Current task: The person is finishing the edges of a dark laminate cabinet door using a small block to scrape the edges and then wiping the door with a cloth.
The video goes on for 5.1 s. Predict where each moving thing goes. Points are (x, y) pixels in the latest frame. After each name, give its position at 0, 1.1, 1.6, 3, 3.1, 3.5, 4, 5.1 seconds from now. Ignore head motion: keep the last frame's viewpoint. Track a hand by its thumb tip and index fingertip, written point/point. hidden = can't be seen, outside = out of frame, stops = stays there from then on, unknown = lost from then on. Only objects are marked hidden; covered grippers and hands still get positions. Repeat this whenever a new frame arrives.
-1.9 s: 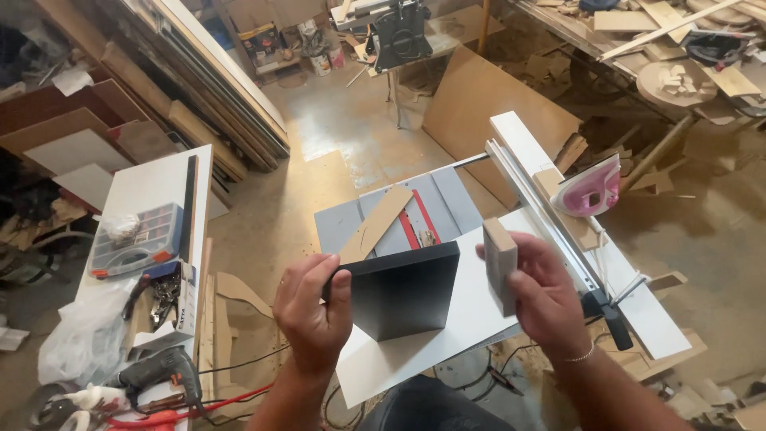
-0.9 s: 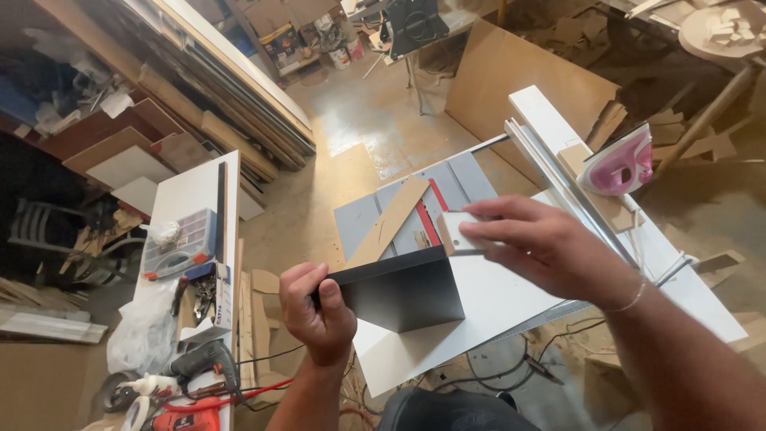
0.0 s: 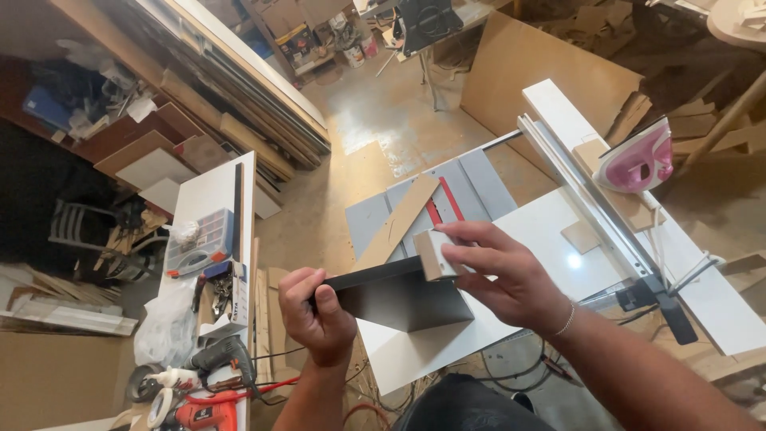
dark laminate cabinet door: (401, 297) (388, 307) (410, 288) (422, 290) (425, 292) (427, 296) (452, 314) (459, 274)
small white scraping block: (443, 254) (449, 237) (531, 261) hidden hidden hidden hidden hidden
left hand: (321, 289)/(323, 276) (299, 297)/(305, 270) (352, 313)/(369, 304) (415, 257)/(394, 271) (411, 260)/(390, 275) (397, 263)/(383, 286) (346, 277)/(330, 293) (314, 341)/(310, 304)
right hand: (459, 277)/(445, 253) (476, 257)/(435, 239) (539, 268)/(522, 240) (422, 298)/(413, 256) (444, 277)/(440, 234) (530, 228)/(518, 233) (594, 275)/(584, 272) (604, 275)/(596, 268)

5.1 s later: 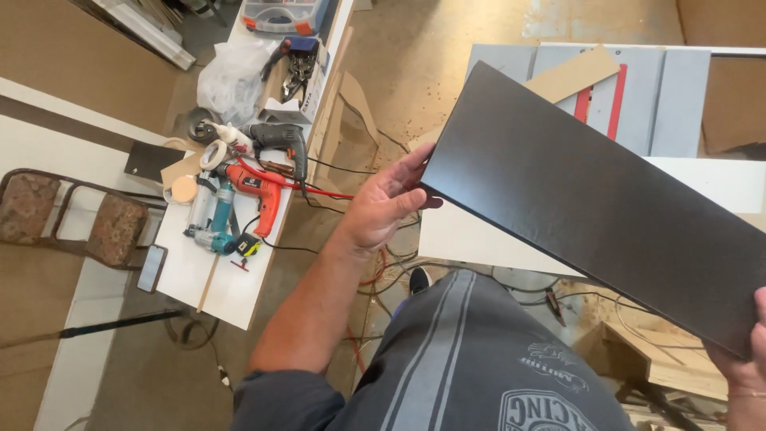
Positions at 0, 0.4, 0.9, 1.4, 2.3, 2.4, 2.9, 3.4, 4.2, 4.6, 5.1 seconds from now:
dark laminate cabinet door: (604, 204) (612, 201) (612, 190) (610, 190) (498, 193) (497, 192) (502, 206) (518, 204) (496, 193) (502, 191) (520, 196)
small white scraping block: hidden hidden hidden hidden (634, 236) (639, 234) (643, 237) (575, 228) (436, 256) (437, 259) (482, 252)
left hand: (424, 194)/(430, 148) (426, 184)/(434, 146) (435, 181)/(420, 137) (413, 172)/(410, 139) (381, 204)/(396, 199) (383, 202)/(397, 200) (403, 211)/(414, 215) (427, 198)/(438, 201) (436, 186)/(443, 202) (447, 185)/(448, 200) (461, 180)/(465, 198)
right hand: (752, 290)/(741, 274) outside/(745, 266) (692, 333)/(746, 311) (690, 327)/(737, 298) (614, 241)/(643, 224) (631, 239)/(643, 232) (626, 252)/(643, 237) (570, 246)/(580, 231) (444, 273)/(432, 257) (437, 271)/(436, 262) (475, 265)/(490, 257)

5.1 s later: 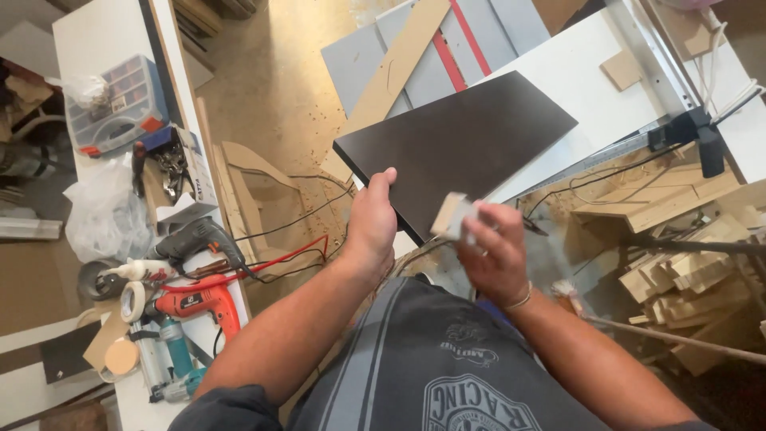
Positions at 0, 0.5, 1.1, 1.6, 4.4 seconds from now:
dark laminate cabinet door: (455, 150) (465, 150) (461, 144) (448, 154) (543, 62)
small white scraping block: (456, 220) (540, 155) (531, 156) (514, 166) (619, 94)
left hand: (395, 168)/(408, 183) (438, 150)/(448, 174) (402, 171)/(412, 179) (353, 188)/(365, 180) (552, 5)/outside
right hand: (458, 236)/(466, 220) (533, 182)/(551, 153) (523, 178)/(538, 153) (517, 183)/(528, 160) unknown

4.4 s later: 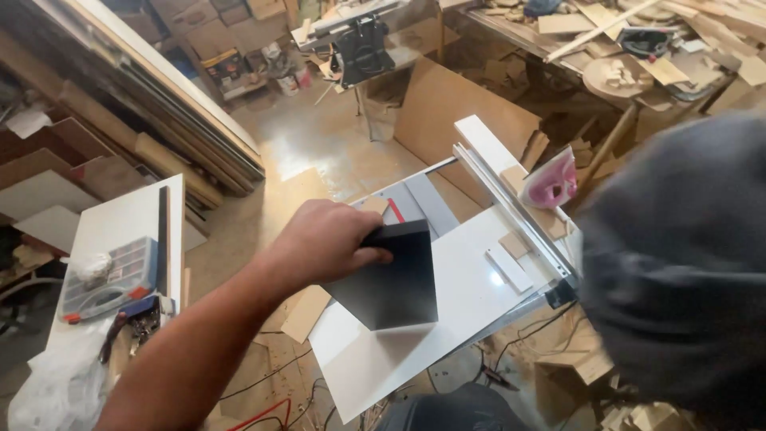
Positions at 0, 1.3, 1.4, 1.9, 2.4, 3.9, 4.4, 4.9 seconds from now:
dark laminate cabinet door: (389, 281) (363, 286) (365, 299) (378, 292) (380, 314) (379, 318) (407, 314) (413, 296)
dark grey cloth: hidden (405, 313) (398, 323) (386, 285) (363, 322) (441, 273) (474, 272) (487, 253)
left hand: (385, 254)/(369, 240) (370, 274)/(339, 271) (368, 287)/(333, 281) (313, 322)/(298, 322) (306, 378)/(298, 375) (298, 361)/(292, 359) (310, 363)/(293, 326) (409, 308)/(396, 302)

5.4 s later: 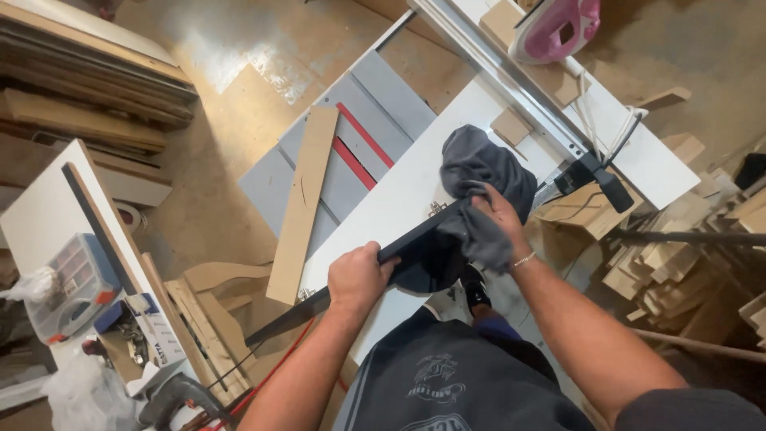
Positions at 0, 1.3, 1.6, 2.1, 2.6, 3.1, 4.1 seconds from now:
dark laminate cabinet door: (395, 254) (364, 254) (317, 295) (283, 322) (284, 327) (282, 348) (333, 334)
dark grey cloth: (485, 192) (462, 233) (418, 193) (321, 319) (334, 335) (375, 293) (408, 328)
left hand: (395, 261)/(375, 264) (371, 268)/(345, 276) (339, 262)/(328, 272) (291, 321)/(274, 325) (296, 326)/(276, 327) (291, 340)/(273, 346) (332, 301)/(289, 279)
right hand: (477, 186)/(470, 191) (417, 195)/(414, 181) (187, 323)/(212, 301) (261, 299)/(263, 278) (279, 291)/(289, 269) (354, 223)/(380, 198) (392, 225)/(374, 238)

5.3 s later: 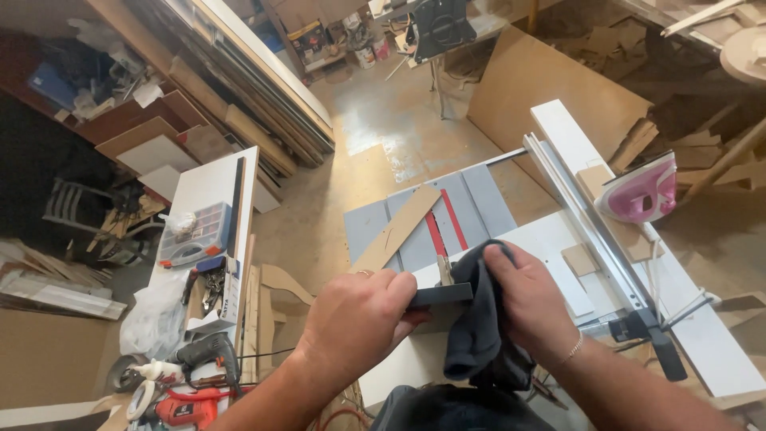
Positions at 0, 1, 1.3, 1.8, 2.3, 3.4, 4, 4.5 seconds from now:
dark laminate cabinet door: (437, 309) (412, 266) (423, 280) (361, 308) (359, 342) (430, 319) (434, 315) (424, 317)
dark grey cloth: (485, 323) (502, 280) (511, 290) (511, 279) (445, 307) (540, 274) (550, 272) (482, 308)
left hand: (426, 312)/(395, 302) (412, 272)/(385, 257) (410, 267)/(377, 259) (317, 327)/(301, 322) (323, 363)/(314, 357) (393, 338)/(384, 336) (393, 329)/(382, 331) (393, 330)/(382, 329)
right hand: (482, 246)/(468, 268) (451, 238)/(437, 233) (472, 282)/(455, 280) (418, 276)/(440, 269) (342, 341)/(365, 329) (571, 244)/(571, 246) (500, 302)/(518, 280) (481, 245)/(494, 252)

